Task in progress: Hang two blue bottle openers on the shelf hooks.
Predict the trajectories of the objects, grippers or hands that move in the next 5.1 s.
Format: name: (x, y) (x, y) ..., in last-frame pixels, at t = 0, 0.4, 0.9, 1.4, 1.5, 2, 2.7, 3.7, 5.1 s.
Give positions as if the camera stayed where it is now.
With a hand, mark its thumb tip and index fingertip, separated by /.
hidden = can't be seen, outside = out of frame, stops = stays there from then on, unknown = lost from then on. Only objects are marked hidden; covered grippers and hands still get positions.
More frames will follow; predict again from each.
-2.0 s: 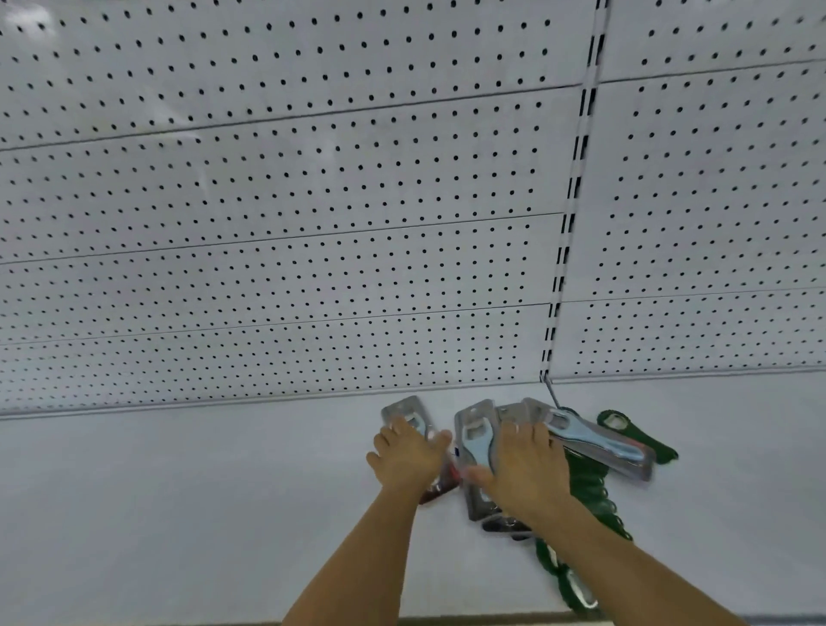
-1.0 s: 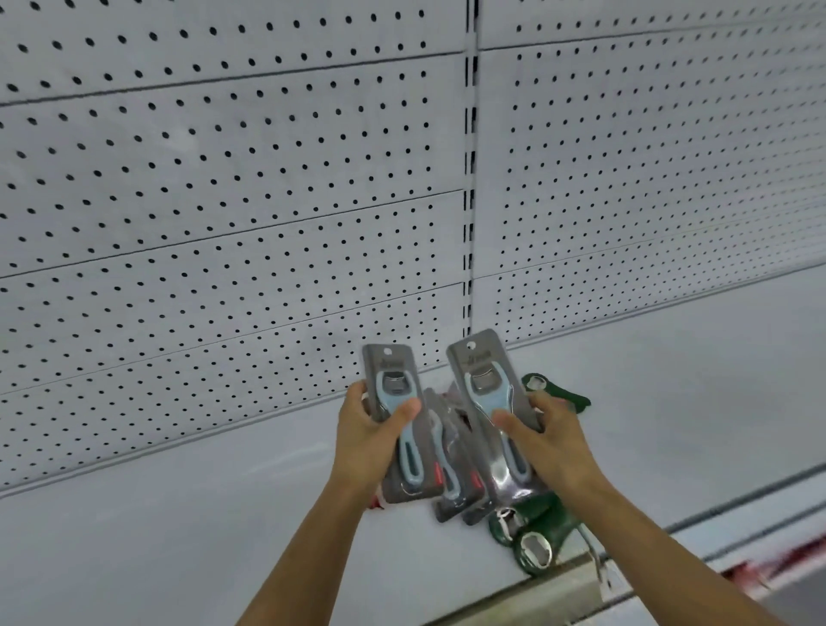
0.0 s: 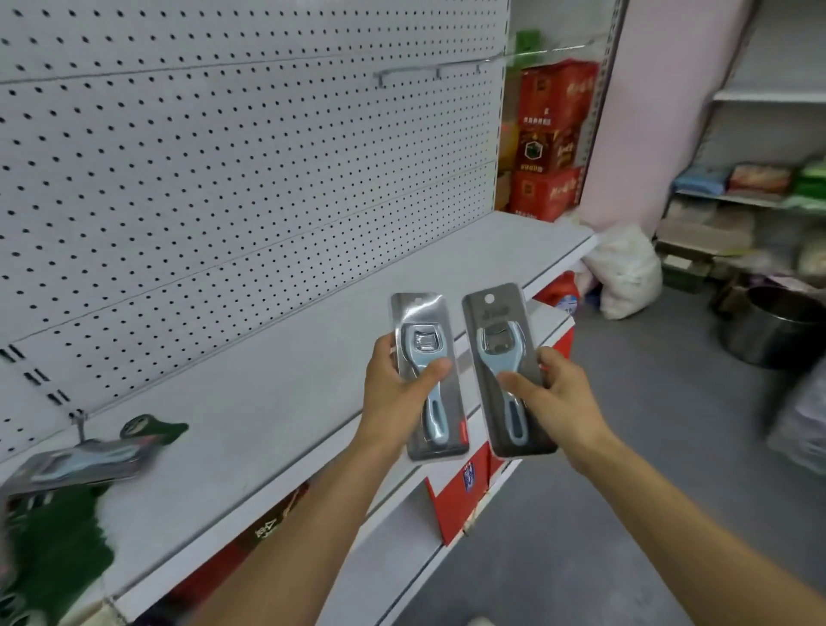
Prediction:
blue bottle opener in grey pack: (429, 374) (508, 284) (553, 211) (599, 148) (604, 135) (602, 102) (578, 102) (604, 79) (599, 75)
blue bottle opener in grey pack: (508, 370) (570, 281) (597, 201) (628, 134) (632, 115) (619, 78) (561, 89) hidden (588, 73)
left hand: (456, 356)/(423, 331) (526, 266)/(499, 252) (554, 197)/(542, 189) (596, 135)/(587, 127) (602, 122)/(586, 114) (600, 89)/(581, 74) (578, 90)/(559, 75) (604, 87)/(591, 62) (609, 147)/(586, 137)
right hand: (505, 368)/(513, 359) (570, 269)/(569, 271) (593, 196)/(592, 201) (625, 120)/(617, 131) (629, 104)/(621, 115) (615, 66)/(612, 72) (554, 76)/(555, 85) (602, 62)/(598, 57) (606, 132)/(595, 119)

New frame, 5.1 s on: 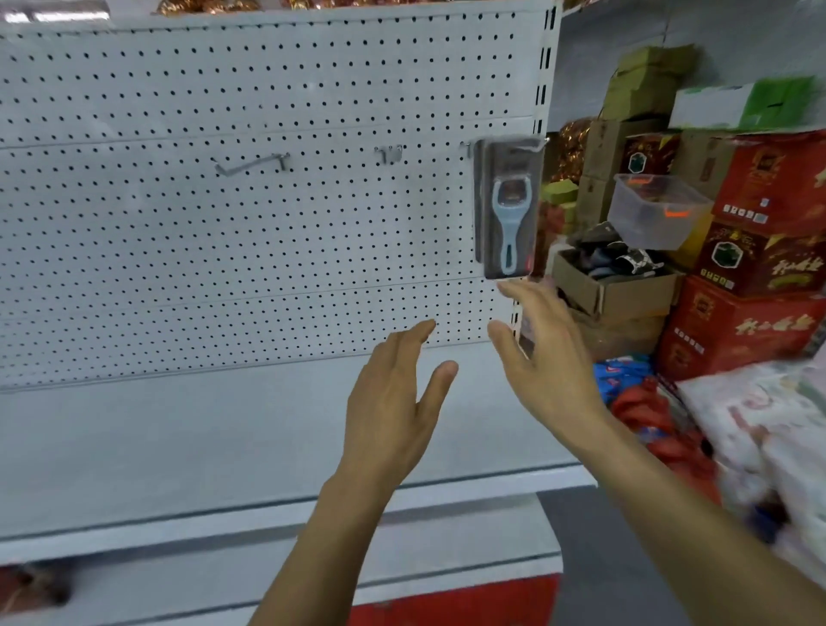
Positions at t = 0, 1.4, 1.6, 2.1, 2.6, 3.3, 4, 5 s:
blue bottle opener in grey pack: hidden outside outside outside outside outside outside (409, 411)
blue bottle opener in grey pack: hidden outside outside outside outside outside outside (326, 392)
left hand: (452, 359)/(434, 318) outside outside outside outside outside outside (349, 388)/(335, 363)
right hand: (496, 320)/(499, 285) outside outside outside outside outside outside (419, 393)/(424, 399)

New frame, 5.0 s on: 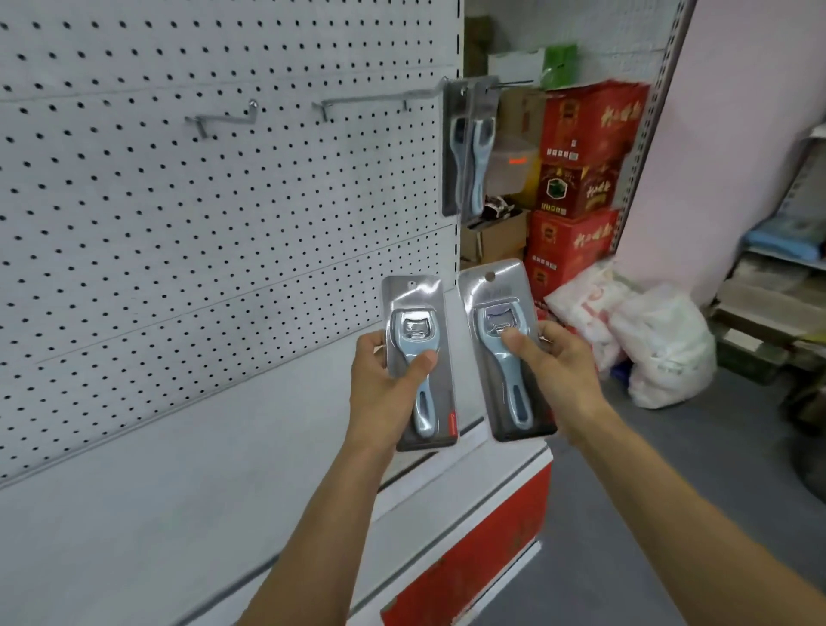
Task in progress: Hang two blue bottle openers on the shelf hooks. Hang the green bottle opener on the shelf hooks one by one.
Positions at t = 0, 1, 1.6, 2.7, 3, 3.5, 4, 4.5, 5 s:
blue bottle opener in grey pack: (506, 348) (594, 148) (521, 157) (483, 153) stops
blue bottle opener in grey pack: (421, 361) (529, 217) (503, 211) (557, 154) (550, 155) (517, 155) (510, 156) stops
left hand: (433, 351)/(402, 335) (542, 207)/(502, 197) (515, 202)/(482, 190) (557, 234)/(533, 206) (542, 263)/(518, 234) (526, 267)/(510, 244) (522, 360)/(486, 345) outside outside
right hand: (507, 330)/(507, 335) (589, 135)/(590, 132) (517, 142)/(521, 154) (567, 124)/(567, 116) (555, 122)/(557, 112) (529, 148)/(524, 145) (541, 331)/(523, 309) (342, 607)/(317, 572) outside

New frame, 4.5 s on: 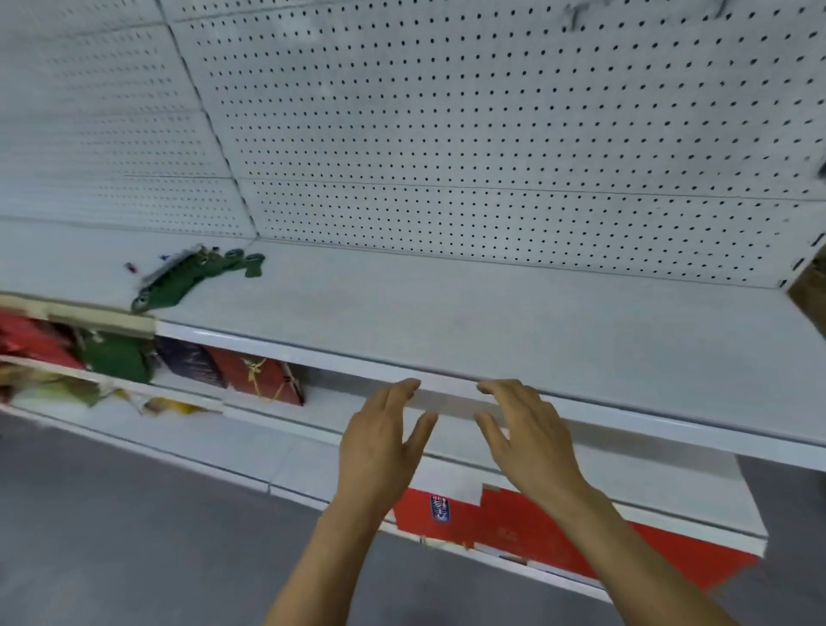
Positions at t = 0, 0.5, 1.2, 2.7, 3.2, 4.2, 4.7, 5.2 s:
blue bottle opener in grey pack: (172, 265) (172, 265) (172, 265) (175, 243) (230, 313) (649, 360) outside outside
green bottle opener: hidden hidden (130, 283) (130, 243) (185, 294) (549, 313) (730, 254) outside
left hand: (425, 413)/(409, 380) (188, 386)/(186, 365) (122, 286)/(122, 279) (137, 233)/(141, 234) (200, 285)/(203, 282) (586, 297)/(589, 292) (764, 234)/(769, 224) outside
right hand: (467, 409)/(465, 382) (237, 377)/(246, 357) (158, 272)/(164, 268) (165, 240)/(175, 237) (220, 312)/(233, 314) (663, 337)/(667, 347) outside outside

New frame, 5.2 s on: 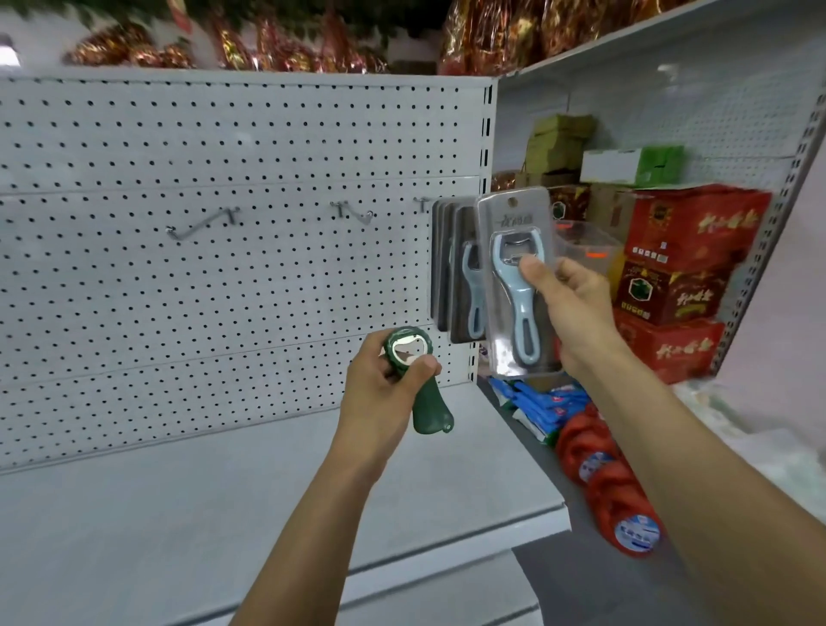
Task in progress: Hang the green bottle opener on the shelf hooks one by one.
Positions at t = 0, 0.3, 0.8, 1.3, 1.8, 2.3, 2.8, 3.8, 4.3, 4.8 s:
blue bottle opener in grey pack: (519, 281) (501, 294) (487, 276) stops
green bottle opener: (419, 378) (413, 363) (393, 344) (377, 254) (363, 248) (353, 240) stops
left hand: (432, 358)/(417, 335) (426, 343)/(406, 320) (407, 325)/(390, 298) (386, 300)/(369, 268) (351, 348)/(344, 324) (340, 367)/(326, 342) (300, 537)/(268, 500) outside outside outside
right hand: (520, 259)/(521, 270) (503, 270)/(503, 286) (469, 306)/(483, 296) (392, 288)/(382, 292) (377, 270)/(369, 274) (371, 287)/(375, 282) (334, 515)/(328, 478) outside outside outside

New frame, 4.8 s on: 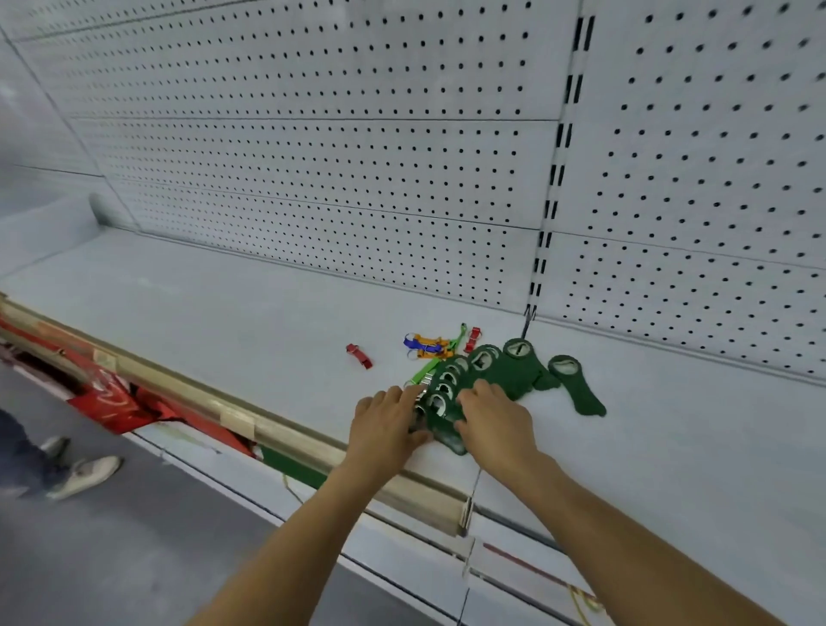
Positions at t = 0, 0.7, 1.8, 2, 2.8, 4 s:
green bottle opener: (445, 423) (431, 451) hidden hidden hidden hidden
green bottle opener: (423, 416) (403, 435) outside hidden hidden hidden
left hand: (433, 427)/(420, 382) (413, 453)/(394, 444) outside unknown
right hand: (455, 413)/(460, 400) (438, 447)/(448, 443) unknown

